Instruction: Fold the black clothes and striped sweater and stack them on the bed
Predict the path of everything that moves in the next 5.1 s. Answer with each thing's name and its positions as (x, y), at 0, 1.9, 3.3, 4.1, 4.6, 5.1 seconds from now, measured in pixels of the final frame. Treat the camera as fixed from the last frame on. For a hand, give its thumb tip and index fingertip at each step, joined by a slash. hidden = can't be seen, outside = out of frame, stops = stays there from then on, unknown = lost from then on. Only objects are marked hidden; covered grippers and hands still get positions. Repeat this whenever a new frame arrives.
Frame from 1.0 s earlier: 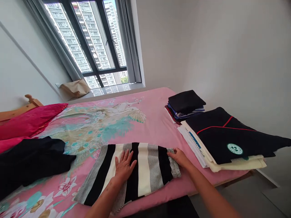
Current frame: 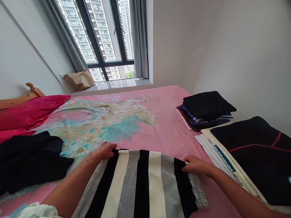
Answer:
black and cream striped sweater: (141, 183) (139, 172) (142, 183) (135, 197) (107, 203) (114, 195)
left hand: (110, 153)/(114, 151) (88, 214)/(101, 200) (158, 174)/(154, 159) unknown

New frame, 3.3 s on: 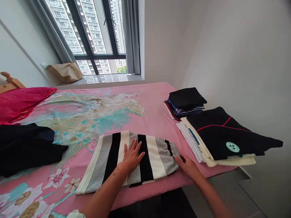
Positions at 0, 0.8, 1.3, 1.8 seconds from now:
black and cream striped sweater: (131, 160) (124, 164) (102, 170) (107, 168)
right hand: (175, 156)/(177, 156) (149, 153)/(155, 140) (106, 161)/(114, 148) (127, 173)/(129, 173)

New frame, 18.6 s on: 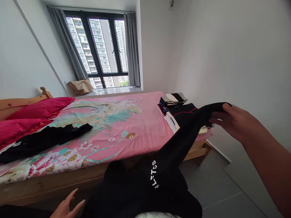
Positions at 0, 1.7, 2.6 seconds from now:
black garment with white lettering and red band: (152, 179) (131, 164) (136, 161)
right hand: (220, 104)/(209, 107) (166, 193)/(162, 194) (157, 156)/(154, 157)

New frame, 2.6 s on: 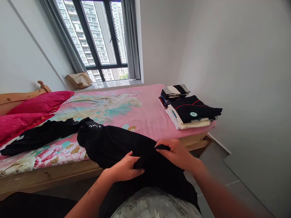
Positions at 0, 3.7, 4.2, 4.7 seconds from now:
black garment with white lettering and red band: (136, 154) (124, 170) (132, 170) (135, 159)
right hand: (158, 150)/(155, 151) (147, 144)/(146, 147) (202, 151)/(200, 152) (204, 149)/(201, 148)

